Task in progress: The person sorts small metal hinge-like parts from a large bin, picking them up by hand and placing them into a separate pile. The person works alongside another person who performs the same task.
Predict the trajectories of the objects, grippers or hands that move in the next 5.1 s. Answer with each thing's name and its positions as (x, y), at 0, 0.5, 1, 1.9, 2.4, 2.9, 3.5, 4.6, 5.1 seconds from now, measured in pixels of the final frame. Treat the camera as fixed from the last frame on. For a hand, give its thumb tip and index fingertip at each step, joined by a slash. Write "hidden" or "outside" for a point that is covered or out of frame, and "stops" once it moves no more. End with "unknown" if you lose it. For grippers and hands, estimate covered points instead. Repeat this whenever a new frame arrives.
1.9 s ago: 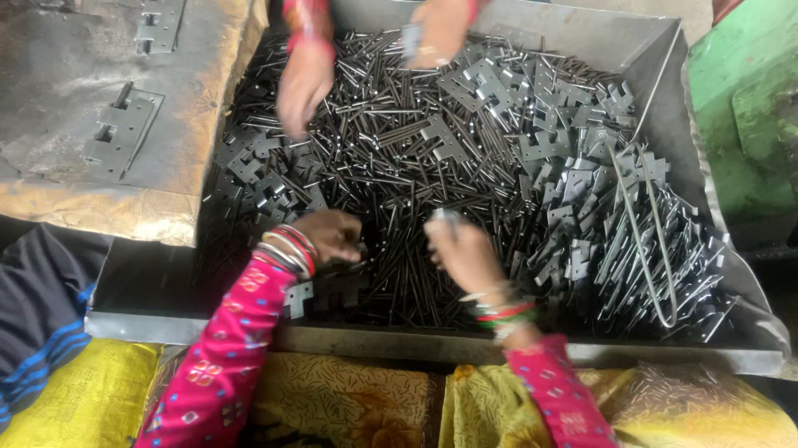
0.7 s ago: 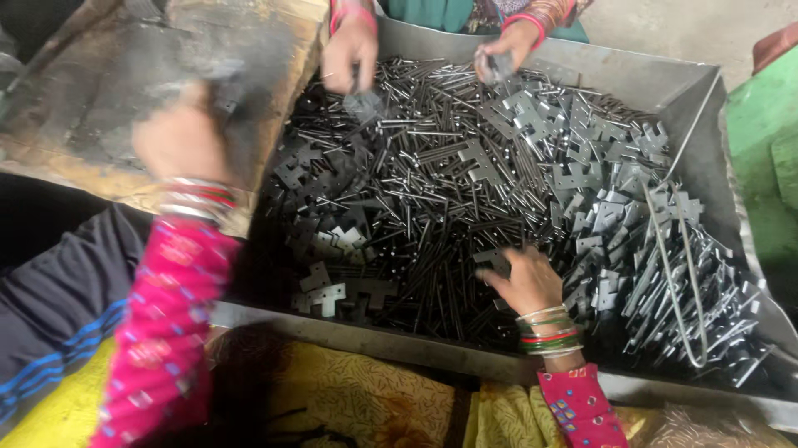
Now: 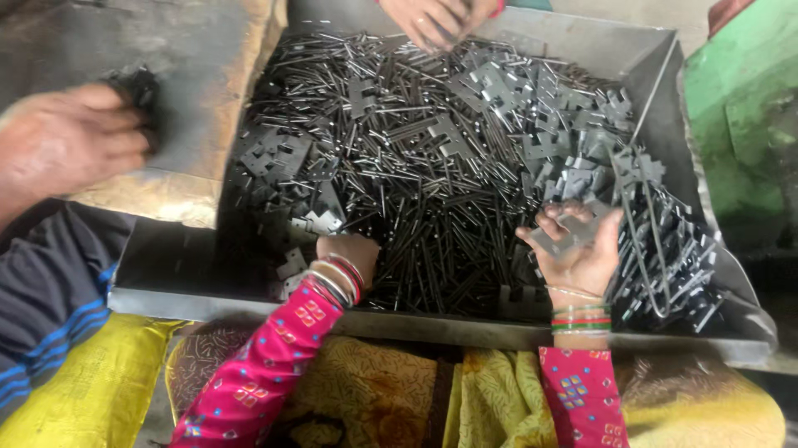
notched steel hinge leaf: (571, 229) (424, 251) (517, 242) (165, 106) (149, 127) stops
notched steel hinge leaf: hidden (366, 242) (394, 188) (160, 105) (141, 126) stops
notched steel hinge leaf: hidden hidden hidden hidden (621, 254) (466, 272) (543, 249) (106, 91) (94, 120)
notched steel hinge leaf: hidden hidden hidden hidden (334, 224) (343, 224) (358, 149) (100, 91) (81, 120)
notched steel hinge leaf: hidden hidden hidden hidden hidden hidden hidden (556, 248) (574, 230)
thin steel hinge pin: hidden hidden (492, 243) (302, 178) (162, 131) (162, 131) (162, 131) hidden hidden
thin steel hinge pin: hidden hidden hidden hidden hidden hidden (520, 255) hidden (106, 118)
left hand: (372, 276)/(364, 263) (367, 253)/(365, 244) (362, 214)/(379, 174) (162, 147)/(144, 120) (325, 235)/(327, 214) (329, 220)/(340, 203) (349, 167)/(340, 142) (97, 119)/(92, 105) (337, 182)/(338, 177)
right hand: (590, 215)/(562, 213) (423, 264)/(435, 258) (503, 227)/(485, 222) (500, 296)/(522, 296) (675, 248)/(626, 240) (484, 288)/(476, 270) (540, 235)/(526, 231) (536, 271)/(563, 256) (597, 247)/(597, 223)

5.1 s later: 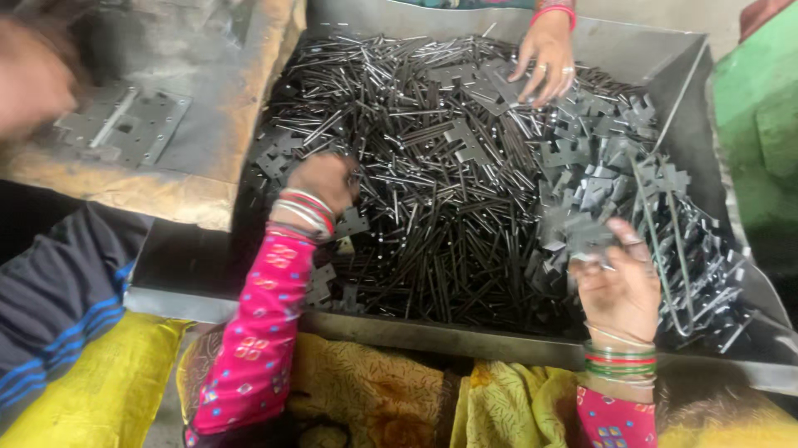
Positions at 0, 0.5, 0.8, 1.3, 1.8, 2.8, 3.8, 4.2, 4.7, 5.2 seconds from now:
notched steel hinge leaf: (586, 239) (512, 244) (462, 253) (545, 259) (364, 114) (151, 100) (151, 100) hidden hidden hidden
notched steel hinge leaf: hidden (357, 191) (370, 158) (471, 195) (356, 111) (143, 97) (143, 97) hidden hidden hidden
notched steel hinge leaf: hidden hidden hidden hidden (596, 250) (643, 247) (536, 252) (481, 229) (176, 82) (115, 126)
notched steel hinge leaf: hidden hidden hidden hidden hidden hidden (412, 184) (476, 224) (171, 82) (105, 124)
notched steel hinge leaf: hidden hidden hidden hidden hidden hidden hidden hidden (599, 245) (610, 220)
thin steel hinge pin: hidden hidden hidden hidden hidden hidden (512, 258) (423, 227) (294, 182) (142, 129)
left hand: (344, 182)/(345, 176) (357, 197)/(345, 163) (329, 145)/(346, 124) (443, 197)/(448, 193) (336, 155)/(338, 136) (356, 198)/(333, 197) (410, 175)/(418, 166) (460, 241)/(468, 221) (179, 114)/(173, 87) (345, 224)/(332, 216)
right hand: (611, 256)/(613, 231) (489, 255)/(498, 259) (461, 274)/(473, 267) (541, 240)/(526, 237) (571, 251)/(603, 262) (634, 252)/(632, 225) (533, 231)/(517, 226) (496, 249)/(484, 234) (586, 248)/(612, 244) (636, 240)/(650, 221)

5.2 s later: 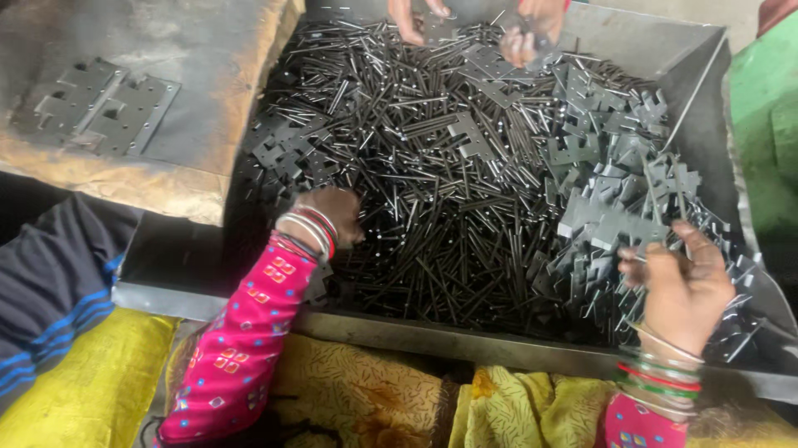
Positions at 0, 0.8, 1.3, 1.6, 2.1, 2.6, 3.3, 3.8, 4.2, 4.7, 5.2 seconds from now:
notched steel hinge leaf: (626, 230) (426, 282) (525, 262) (487, 239) (285, 64) (165, 112) hidden hidden hidden hidden hidden
notched steel hinge leaf: hidden hidden (394, 158) (475, 238) (281, 64) (152, 110) hidden hidden hidden hidden hidden
notched steel hinge leaf: hidden hidden hidden hidden hidden (569, 254) (468, 256) (521, 240) (444, 251) (337, 117) (170, 109)
notched steel hinge leaf: hidden hidden hidden hidden hidden hidden (380, 266) (379, 187) (435, 252) (332, 116) (160, 107)
thin steel hinge pin: hidden hidden hidden hidden hidden hidden hidden (493, 267) (417, 230) (310, 177) (184, 115)
left hand: (354, 222)/(342, 213) (354, 245)/(360, 229) (366, 172)/(374, 140) (471, 246)/(474, 221) (264, 117)/(267, 78) (339, 169)/(330, 159) (372, 264)/(367, 254) (384, 193)/(385, 169) (446, 267)/(439, 236) (314, 151)/(312, 126) (288, 148)/(273, 131)
right hand: (652, 253)/(668, 233) (440, 293)/(440, 286) (519, 239)/(504, 234) (507, 238)/(494, 227) (568, 256)/(593, 256) (554, 249)/(571, 247) (459, 267)/(464, 266) (498, 250)/(492, 248) (460, 255)/(460, 231) (571, 268)/(580, 249) (558, 271)/(564, 254)

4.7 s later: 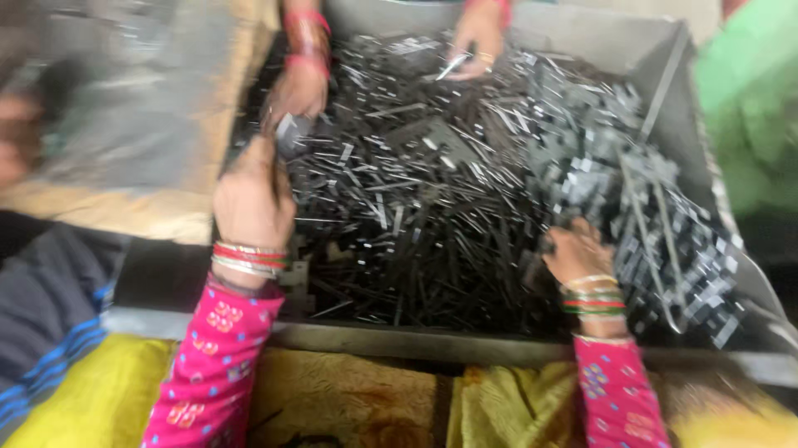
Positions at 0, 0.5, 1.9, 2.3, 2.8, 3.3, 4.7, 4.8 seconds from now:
notched steel hinge leaf: (292, 134) (120, 144) (120, 144) (120, 144) hidden hidden hidden hidden
notched steel hinge leaf: (287, 134) (109, 142) (109, 142) (109, 142) hidden hidden hidden hidden
notched steel hinge leaf: hidden (525, 260) (382, 272) (507, 242) (420, 229) hidden (110, 149) (110, 149)
notched steel hinge leaf: hidden hidden (353, 249) (361, 226) (413, 224) hidden (100, 148) (100, 148)
notched steel hinge leaf: hidden hidden hidden hidden hidden (538, 265) (500, 232) (535, 237)
thin steel hinge pin: (272, 197) (135, 148) (135, 148) (135, 148) hidden hidden hidden hidden
left hand: (274, 170)/(268, 145) (249, 170)/(231, 155) (353, 259)/(349, 240) (337, 205)/(351, 220) (402, 245)/(401, 225) (161, 148)/(160, 129) (342, 215)/(343, 195) (341, 212)/(346, 201)
right hand: (545, 258)/(552, 238) (532, 261)/(537, 245) (389, 288)/(390, 283) (505, 218)/(494, 214) (425, 239)/(421, 230) (522, 280)/(539, 277) (498, 239)/(512, 237) (513, 233)/(521, 231)

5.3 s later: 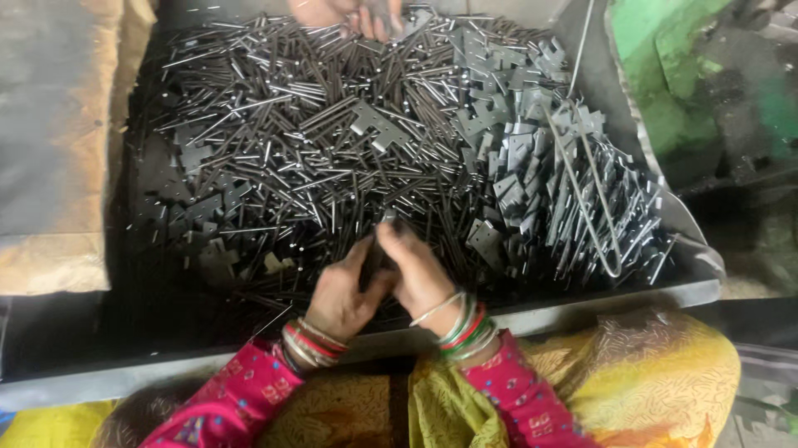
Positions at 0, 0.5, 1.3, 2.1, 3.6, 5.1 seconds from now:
notched steel hinge leaf: (384, 239) outside outside outside hidden hidden
notched steel hinge leaf: (373, 253) outside outside outside hidden hidden
notched steel hinge leaf: hidden (483, 231) (529, 214) (471, 206) outside hidden
notched steel hinge leaf: hidden hidden hidden (258, 170) outside hidden
notched steel hinge leaf: hidden hidden hidden hidden (479, 234) (429, 206)
left hand: (376, 265)/(369, 229) outside (270, 254)/(269, 246) (248, 203)/(250, 165) outside (222, 199)/(236, 163)
right hand: (392, 226)/(381, 220) (481, 250)/(491, 218) (517, 205)/(504, 195) (464, 198)/(456, 197) (483, 242)/(486, 221) (399, 209)/(394, 206)

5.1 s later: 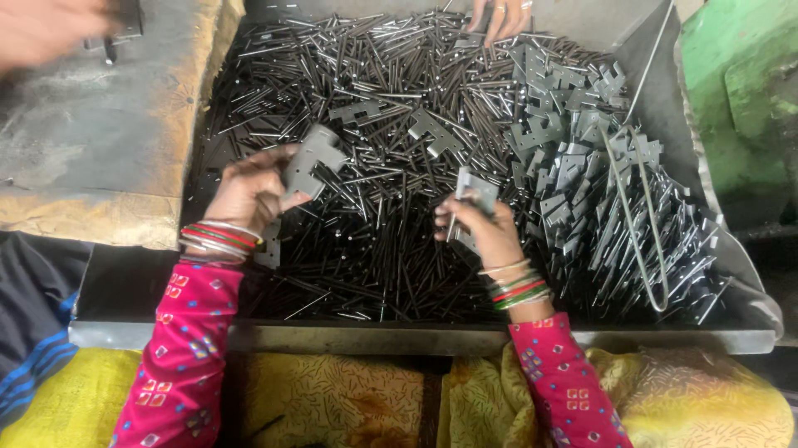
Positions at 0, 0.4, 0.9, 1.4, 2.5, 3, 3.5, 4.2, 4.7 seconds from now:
notched steel hinge leaf: (471, 212) (398, 223) (49, 112) (87, 146) hidden hidden hidden hidden hidden
notched steel hinge leaf: (313, 162) (393, 227) (44, 112) (77, 144) hidden hidden hidden hidden hidden
notched steel hinge leaf: hidden hidden (549, 204) (505, 188) (516, 194) (330, 145) (52, 146) (52, 146) hidden
notched steel hinge leaf: hidden hidden hidden hidden (298, 167) (325, 145) (37, 144) (37, 144) hidden
notched steel hinge leaf: hidden hidden hidden hidden hidden hidden (546, 202) (457, 234) (446, 230)
thin steel hinge pin: (454, 214) (371, 202) (246, 183) (89, 160) hidden hidden hidden hidden hidden
left hand: (285, 185)/(301, 152) (392, 247)/(388, 209) (57, 168)/(48, 126) (279, 226)/(273, 218) (283, 160)/(310, 156) (302, 192)/(304, 174) (180, 157)/(156, 133) (280, 208)/(256, 191) (280, 250)/(274, 185)
right hand: (446, 211)/(441, 207) (409, 218)/(392, 219) (534, 223)/(550, 217) (547, 189)/(549, 191) (511, 175)/(505, 179) (448, 212)/(464, 208) (527, 216)/(555, 210) (453, 224)/(442, 225) (437, 238)/(430, 235)

